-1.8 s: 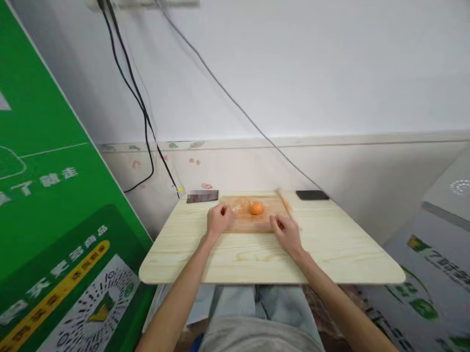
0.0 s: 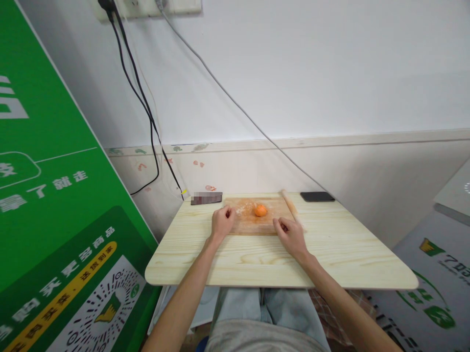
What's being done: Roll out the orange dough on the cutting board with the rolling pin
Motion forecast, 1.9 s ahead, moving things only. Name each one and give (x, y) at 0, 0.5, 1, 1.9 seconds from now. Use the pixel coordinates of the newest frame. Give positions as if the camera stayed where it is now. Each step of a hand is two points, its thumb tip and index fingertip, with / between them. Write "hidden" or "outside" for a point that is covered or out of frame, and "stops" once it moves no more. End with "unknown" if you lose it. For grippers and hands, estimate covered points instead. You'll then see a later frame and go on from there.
wooden cutting board: (258, 216) (259, 216) (253, 224) (251, 232)
orange dough: (260, 209) (260, 209) (254, 218) (250, 226)
left hand: (232, 209)/(229, 218) (222, 209)/(221, 205) (217, 214)/(218, 211) (212, 214)/(213, 215)
right hand: (274, 219)/(282, 234) (292, 210)/(297, 205) (287, 220)/(292, 224) (263, 207)/(263, 202)

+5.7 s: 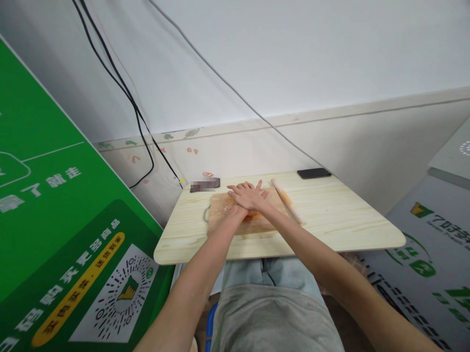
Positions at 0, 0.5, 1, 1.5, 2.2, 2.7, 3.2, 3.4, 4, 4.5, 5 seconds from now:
wooden rolling pin: (286, 200) (286, 200) (288, 201) (289, 202) (289, 193) (241, 197) (245, 200) (246, 201) (248, 201) (248, 201) (247, 205)
right hand: (227, 187)/(228, 177) (244, 179)/(248, 168) (253, 177)/(250, 171) (278, 189)/(279, 184) (282, 185)/(281, 182) (249, 200)/(243, 196) (257, 187)/(260, 192) (260, 190)/(258, 189) (258, 190)/(256, 181) (261, 193)/(258, 185) (260, 195)/(258, 190)

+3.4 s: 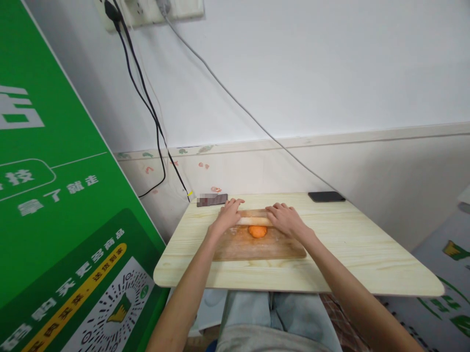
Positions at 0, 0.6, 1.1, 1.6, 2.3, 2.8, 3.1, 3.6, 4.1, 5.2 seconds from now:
left hand: (236, 212)/(245, 202) (244, 212)/(246, 212) (245, 212)/(244, 210) (244, 216)/(244, 216) (244, 219)/(244, 218) (243, 217)/(243, 217) (243, 213)/(243, 211) (243, 210)/(242, 206) stops
right hand: (269, 211)/(267, 209) (268, 211)/(265, 200) (270, 214)/(268, 205) (270, 216)/(268, 211) (271, 222)/(268, 218) (270, 218)/(267, 213) (269, 213)/(267, 208) stops

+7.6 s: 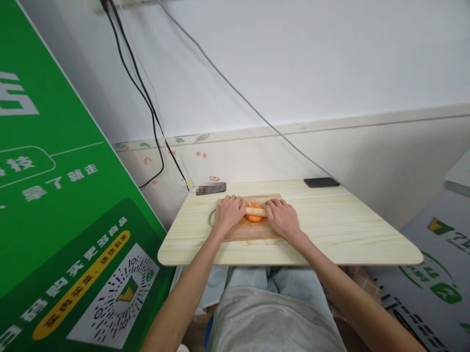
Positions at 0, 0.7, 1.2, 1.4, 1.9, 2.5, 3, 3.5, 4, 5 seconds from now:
left hand: (242, 201)/(241, 205) (241, 205)/(242, 210) (242, 207)/(242, 210) (242, 208)/(242, 211) (241, 210)/(243, 211) (241, 211)/(242, 212) (241, 212)/(243, 212) (240, 210)/(243, 210) (240, 208)/(242, 207) (240, 203)/(241, 203)
right hand: (267, 206)/(267, 206) (267, 208)/(266, 207) (267, 212)/(265, 208) (266, 213)/(265, 209) (266, 215)/(264, 212) (266, 216)/(264, 212) (266, 217)/(264, 213) (266, 213)/(264, 204) (265, 210)/(264, 205) (263, 202)/(263, 200)

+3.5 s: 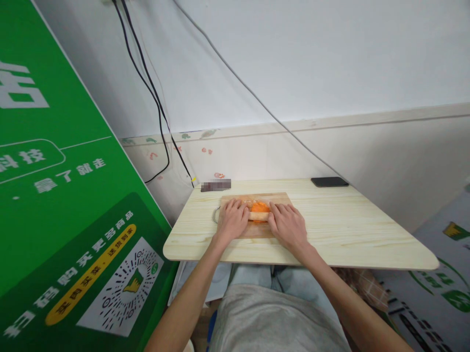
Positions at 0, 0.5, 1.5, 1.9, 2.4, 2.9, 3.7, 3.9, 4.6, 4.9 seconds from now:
wooden rolling pin: (258, 216) (258, 214) (258, 209) (258, 206) (257, 205) stops
left hand: (246, 208)/(248, 208) (245, 206)/(247, 205) (245, 201)/(246, 201) (245, 198)/(245, 200) (245, 197)/(245, 199) (246, 195)/(245, 197) (244, 194)/(245, 195) (244, 194)/(245, 193) stops
right hand: (272, 212)/(269, 203) (271, 208)/(270, 203) (269, 200)/(269, 199) (269, 196)/(269, 190) (269, 195)/(268, 191) (268, 193)/(268, 187) (268, 192)/(267, 188) (268, 192)/(268, 188) stops

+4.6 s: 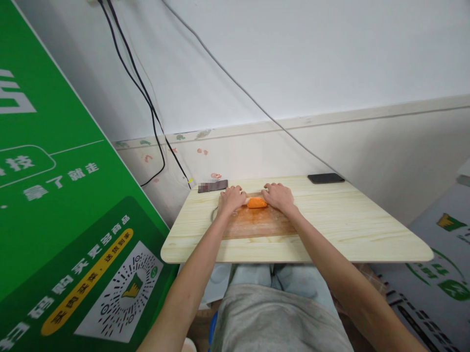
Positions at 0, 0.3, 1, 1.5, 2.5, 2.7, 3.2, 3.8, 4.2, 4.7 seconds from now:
left hand: (242, 192)/(241, 191) (243, 191)/(242, 191) (242, 189)/(243, 192) (243, 188)/(243, 191) (243, 187)/(242, 191) (244, 188)/(243, 192) (244, 191)/(243, 195) (244, 193)/(243, 198) (244, 195)/(244, 200) (245, 198)/(245, 204)
right hand: (265, 189)/(266, 189) (265, 189)/(267, 190) (264, 188)/(267, 189) (264, 186)/(267, 188) (267, 186)/(267, 186) (267, 188)/(267, 188) (268, 191)/(268, 192) (268, 193)/(267, 195) (268, 195)/(268, 198) (267, 199)/(267, 202)

